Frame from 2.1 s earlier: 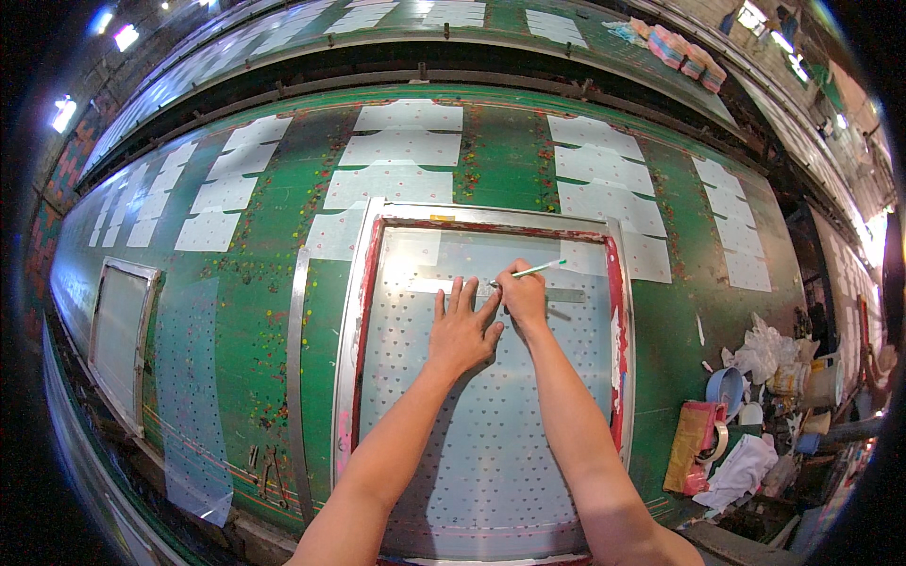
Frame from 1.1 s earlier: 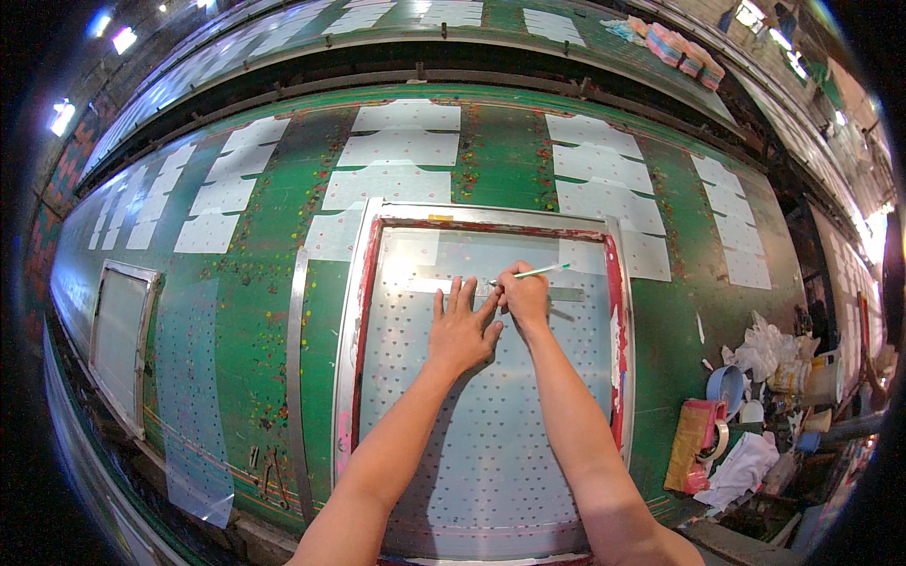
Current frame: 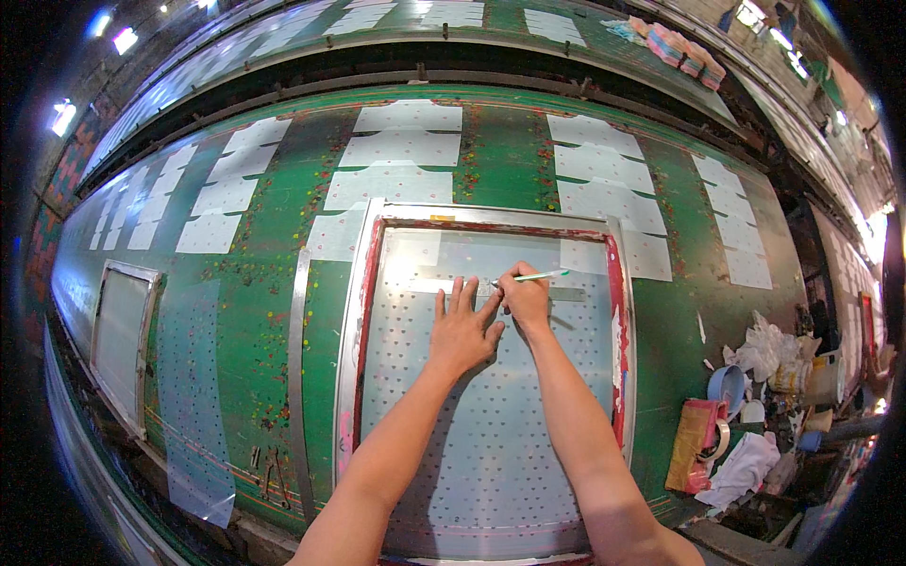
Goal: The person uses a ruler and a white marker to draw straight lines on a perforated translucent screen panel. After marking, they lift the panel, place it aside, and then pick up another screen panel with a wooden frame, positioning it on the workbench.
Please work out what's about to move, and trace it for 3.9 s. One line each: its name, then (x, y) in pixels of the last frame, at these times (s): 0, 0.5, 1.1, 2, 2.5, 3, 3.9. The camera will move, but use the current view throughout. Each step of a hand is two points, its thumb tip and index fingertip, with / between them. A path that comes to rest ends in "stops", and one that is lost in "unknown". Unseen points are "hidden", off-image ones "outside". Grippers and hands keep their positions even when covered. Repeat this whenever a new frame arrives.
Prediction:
white marker: (532, 277) (527, 278) (551, 287) (534, 278) stops

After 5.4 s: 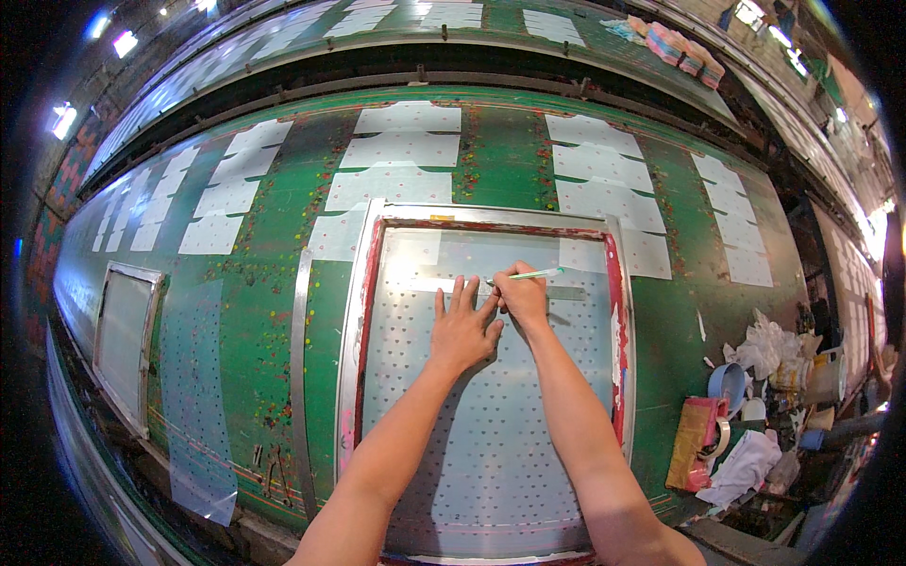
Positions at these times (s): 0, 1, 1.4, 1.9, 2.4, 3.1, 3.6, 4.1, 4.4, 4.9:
short steel ruler: (490, 289) (490, 289) (495, 294) (494, 321) (490, 373) (273, 388) (264, 387) (263, 413) stops
white marker: (525, 276) (530, 278) (550, 286) (582, 388) (578, 431) (384, 478) (295, 433) stops
left hand: (499, 323)/(495, 291) (498, 323)/(496, 290) (490, 324)/(493, 298) (476, 333)/(475, 315) (451, 405)/(444, 394) (295, 427)/(285, 409) (287, 425)/(275, 407) (364, 466)/(341, 443) (374, 458)/(342, 437) (366, 455)/(340, 439)
right hand: (500, 277)/(503, 282) (500, 276)/(504, 283) (521, 278)/(526, 284) (551, 375)/(556, 382) (549, 419)/(550, 426) (372, 481)/(388, 480) (301, 451)/(315, 434) (494, 463)/(503, 448) (616, 467)/(631, 456) (602, 473)/(632, 456)

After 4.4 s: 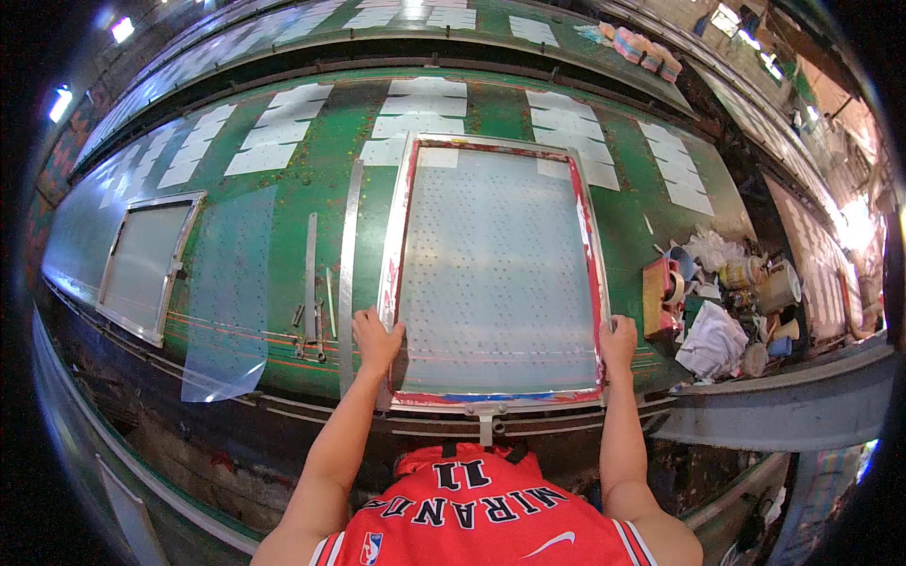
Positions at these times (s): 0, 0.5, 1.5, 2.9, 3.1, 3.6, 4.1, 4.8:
left hand: (398, 329)/(372, 310) (392, 324)/(370, 309) (386, 320)/(365, 303) (387, 324)/(366, 305) (387, 323)/(365, 305) (390, 325)/(369, 308) (387, 326)/(366, 308) (385, 317)/(368, 304)

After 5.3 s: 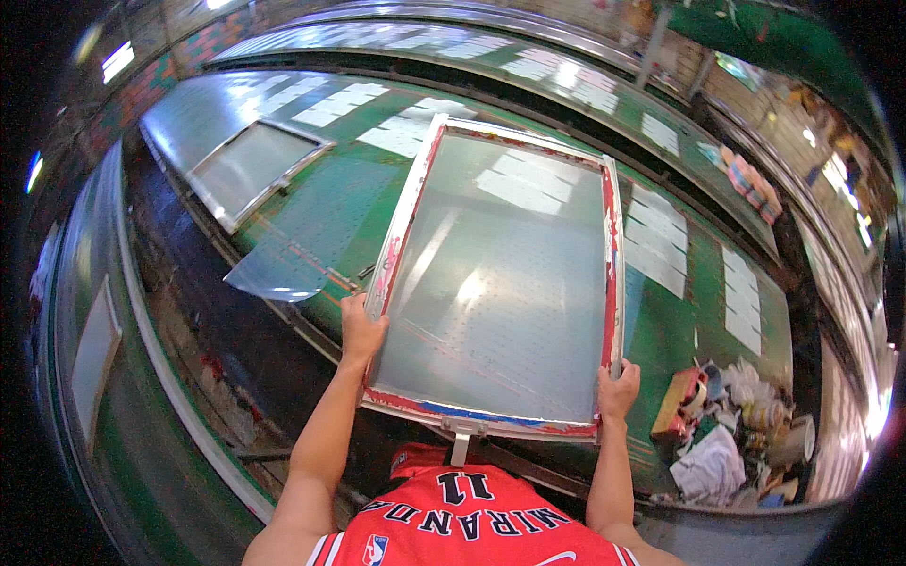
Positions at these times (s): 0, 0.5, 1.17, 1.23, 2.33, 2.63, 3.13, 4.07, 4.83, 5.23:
metal screen frame with red edging: (500, 272) (377, 251) (203, 304) (198, 311) (191, 496) stops
left hand: (384, 320)/(366, 297) (308, 357)/(299, 361) (209, 419)/(212, 427) (208, 425)/(211, 433) (247, 540)/(250, 545) (245, 540)/(252, 550) (229, 530)/(226, 541) (165, 386)/(168, 391) (144, 402)/(152, 400) (115, 393)/(125, 385)
right hand: (602, 370)/(620, 361) (530, 301)/(544, 282) (322, 263)/(327, 265) (306, 280)/(319, 288) (225, 430)/(224, 426) (222, 427)/(220, 424) (203, 422)/(209, 416) (143, 346)/(140, 327) (135, 373)/(130, 361) (137, 359)/(132, 344)

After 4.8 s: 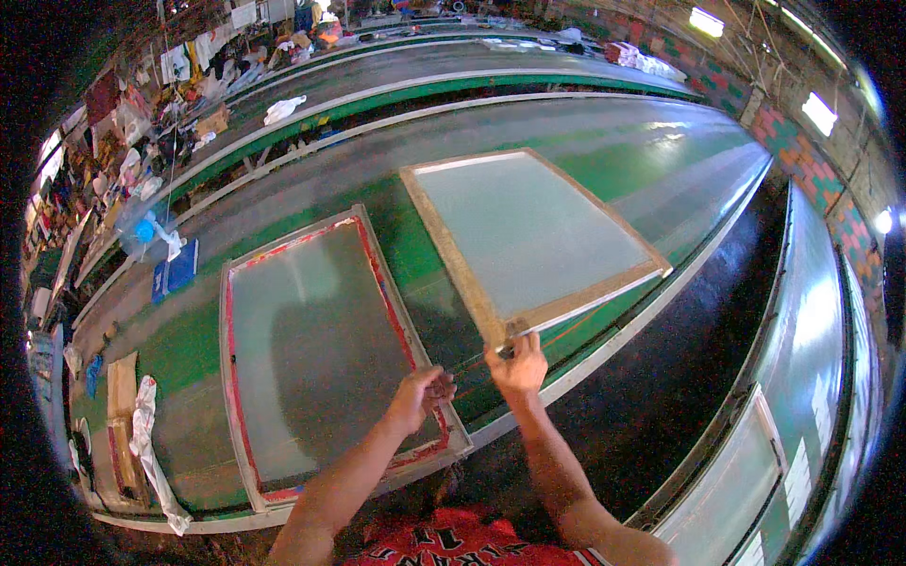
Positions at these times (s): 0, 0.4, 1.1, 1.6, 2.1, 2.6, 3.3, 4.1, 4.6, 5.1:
wooden screen frame: (528, 233) (525, 295) (420, 433) (390, 462) (529, 460) (474, 501) (382, 485) hidden hidden hidden
left hand: (437, 367)/(446, 372) (446, 320)/(464, 335) (336, 462)/(339, 456) (364, 535)/(361, 523) (433, 536)/(435, 517) (393, 517)/(393, 503) (333, 527)/(339, 516) outside outside unknown
right hand: (490, 345)/(511, 336) (474, 426)/(503, 420) (582, 525)/(562, 533) (454, 546)/(489, 531) (447, 474)/(525, 472) (525, 541)/(543, 525) (472, 565)/(466, 540) outside unknown

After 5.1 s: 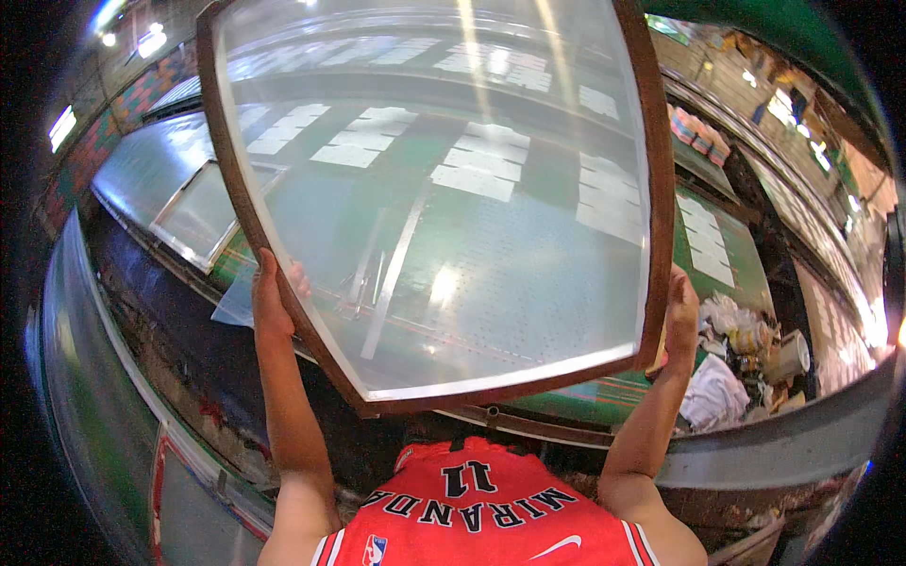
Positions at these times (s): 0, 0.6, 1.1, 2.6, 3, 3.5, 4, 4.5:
wooden screen frame: (442, 191) (492, 228) (467, 239) (376, 380) (365, 390) (325, 389) (302, 387) (305, 386)
left hand: (264, 248)/(285, 259) (310, 267)/(322, 277) (283, 264)/(308, 263) (215, 296)/(237, 285) (322, 374)/(322, 345) (334, 406)/(325, 385) (317, 405)/(316, 390) (325, 405)/(325, 389)
right hand: (680, 275)/(657, 269) (674, 360)/(643, 351) (679, 366)/(653, 354) (582, 429)/(568, 414) (484, 415)/(495, 401) (434, 346)/(428, 357) (356, 297)/(351, 284) (355, 290)/(356, 287)

